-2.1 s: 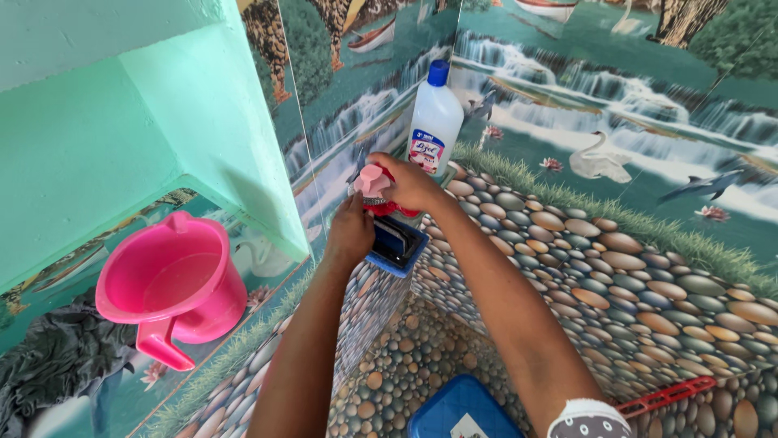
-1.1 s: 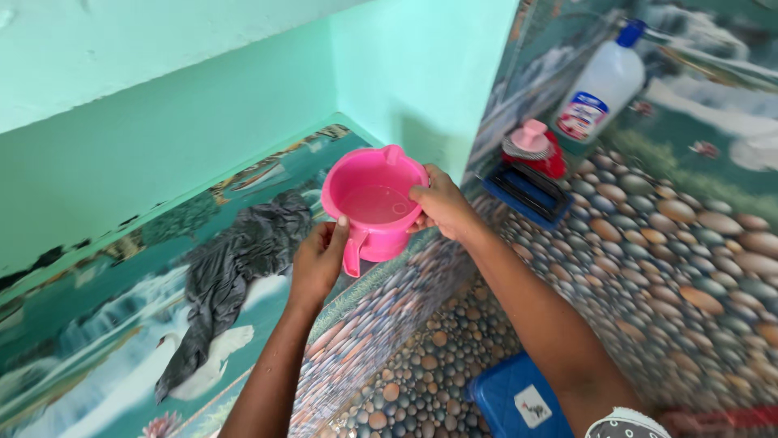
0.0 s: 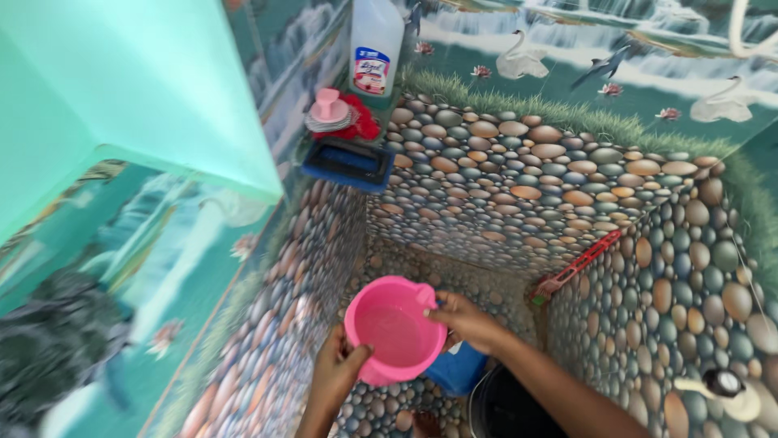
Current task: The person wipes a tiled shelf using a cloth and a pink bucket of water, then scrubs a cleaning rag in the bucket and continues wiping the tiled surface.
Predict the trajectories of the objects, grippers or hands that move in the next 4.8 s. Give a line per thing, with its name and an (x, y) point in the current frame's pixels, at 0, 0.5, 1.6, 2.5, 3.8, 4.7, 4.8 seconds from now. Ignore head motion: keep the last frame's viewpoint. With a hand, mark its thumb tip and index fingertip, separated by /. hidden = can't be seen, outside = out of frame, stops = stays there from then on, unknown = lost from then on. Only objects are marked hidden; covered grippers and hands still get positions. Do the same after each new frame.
pink plastic mug: (395, 328) (415, 377) (448, 422) (455, 368) hidden hidden hidden
dark grey cloth: (55, 347) hidden hidden hidden (84, 294) (198, 208) (213, 213)
left hand: (367, 346)/(361, 336) (391, 383)/(383, 375) (432, 404)/(440, 386) (430, 404)/(434, 391) (101, 317)/(47, 307) (207, 235)/(165, 217) (217, 246)/(175, 226)
right hand: (426, 311)/(422, 300) (452, 383)/(458, 367) outside (426, 395)/(421, 394) (69, 269)/(64, 247) (206, 197)/(202, 170) (221, 204)/(221, 174)

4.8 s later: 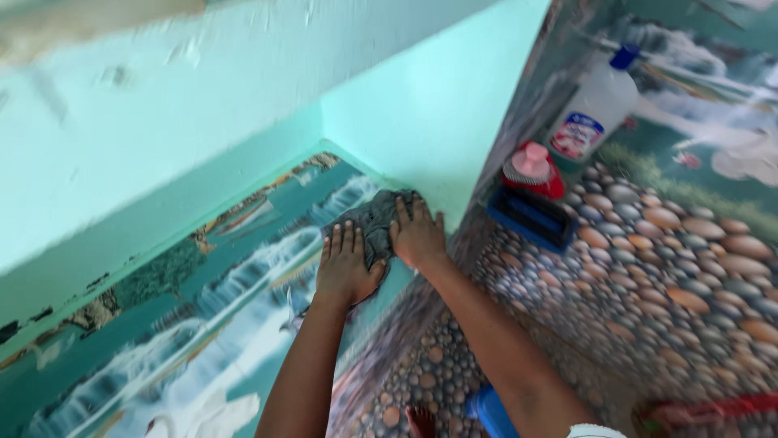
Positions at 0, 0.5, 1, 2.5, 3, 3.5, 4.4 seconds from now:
dark grey cloth: (377, 224) (382, 280) (324, 337) (243, 299) (244, 363) outside outside
left hand: (382, 259)/(354, 226) (379, 339)/(360, 290) (317, 415)/(308, 359) (244, 320)/(225, 295) (241, 394)/(226, 356) outside outside
right hand: (394, 222)/(402, 196) (398, 294)/(400, 266) (335, 340)/(349, 315) (255, 307)/(242, 280) (252, 380)/(245, 340) outside outside

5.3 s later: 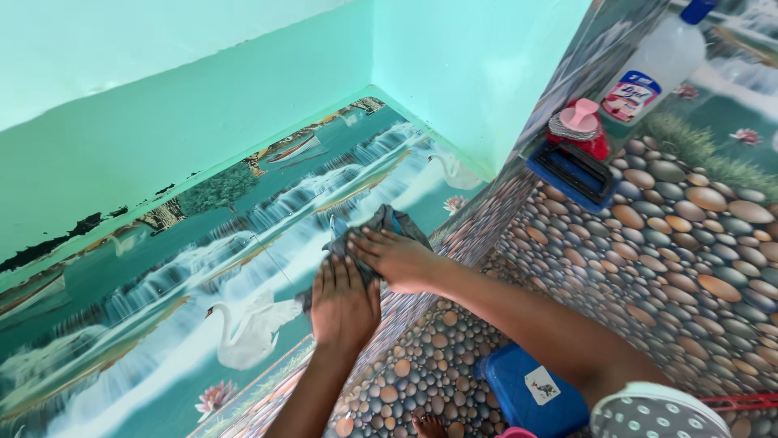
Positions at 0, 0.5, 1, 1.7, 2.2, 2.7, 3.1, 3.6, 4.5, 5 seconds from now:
dark grey cloth: (359, 253) (363, 258) (335, 246) (286, 408) outside outside outside outside outside outside
left hand: (371, 280)/(343, 257) (347, 298)/(336, 276) (328, 264)/(318, 244) (245, 410)/(263, 374) outside/(290, 409) outside outside outside outside outside
right hand: (381, 265)/(350, 239) (380, 277)/(350, 264) (354, 251)/(330, 232) (332, 409)/(305, 390) outside/(276, 428) (295, 433)/(299, 404) outside outside outside outside

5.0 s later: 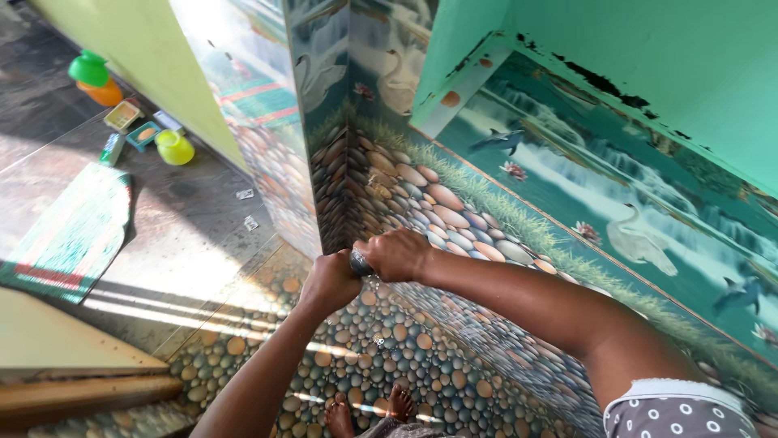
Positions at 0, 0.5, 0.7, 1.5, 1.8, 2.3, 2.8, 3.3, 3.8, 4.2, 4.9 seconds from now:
dark grey cloth: (360, 262) (381, 213) (412, 215) (367, 278) (371, 281) (405, 273) (530, 297) (698, 265) outside (735, 193) (648, 197)
left hand: (356, 274)/(353, 266) (383, 229)/(377, 231) (386, 205)/(406, 205) (377, 212)/(374, 244) (394, 221)/(383, 247) (396, 268)/(397, 265) (534, 284)/(526, 273) (744, 232)/(710, 227) outside (683, 123)/(705, 120) (664, 199)/(652, 168)
right hand: (376, 262)/(370, 255) (396, 225)/(403, 197) (391, 229)/(430, 200) (364, 285)/(363, 298) (351, 285)/(356, 285) (401, 292)/(417, 271) (524, 301)/(534, 286) (710, 269)/(737, 230) outside outside (662, 197)/(671, 181)

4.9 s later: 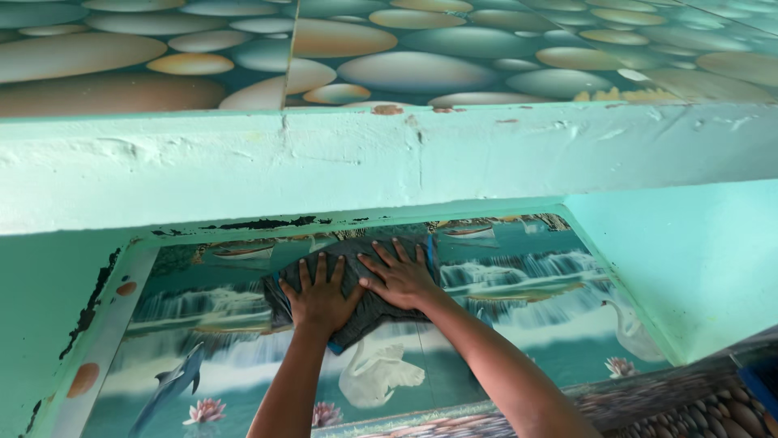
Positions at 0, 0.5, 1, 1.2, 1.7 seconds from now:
dark grey cloth: (355, 286) (354, 306) (381, 375) (402, 370) (425, 291)
left hand: (364, 285)/(339, 257) (361, 312)/(332, 280) (384, 392)/(355, 349) (405, 386)/(381, 345) (437, 272)/(410, 250)
right hand: (362, 282)/(362, 254) (361, 308)/(365, 274) (398, 392)/(397, 347) (413, 368)/(408, 333) (442, 253)/(444, 238)

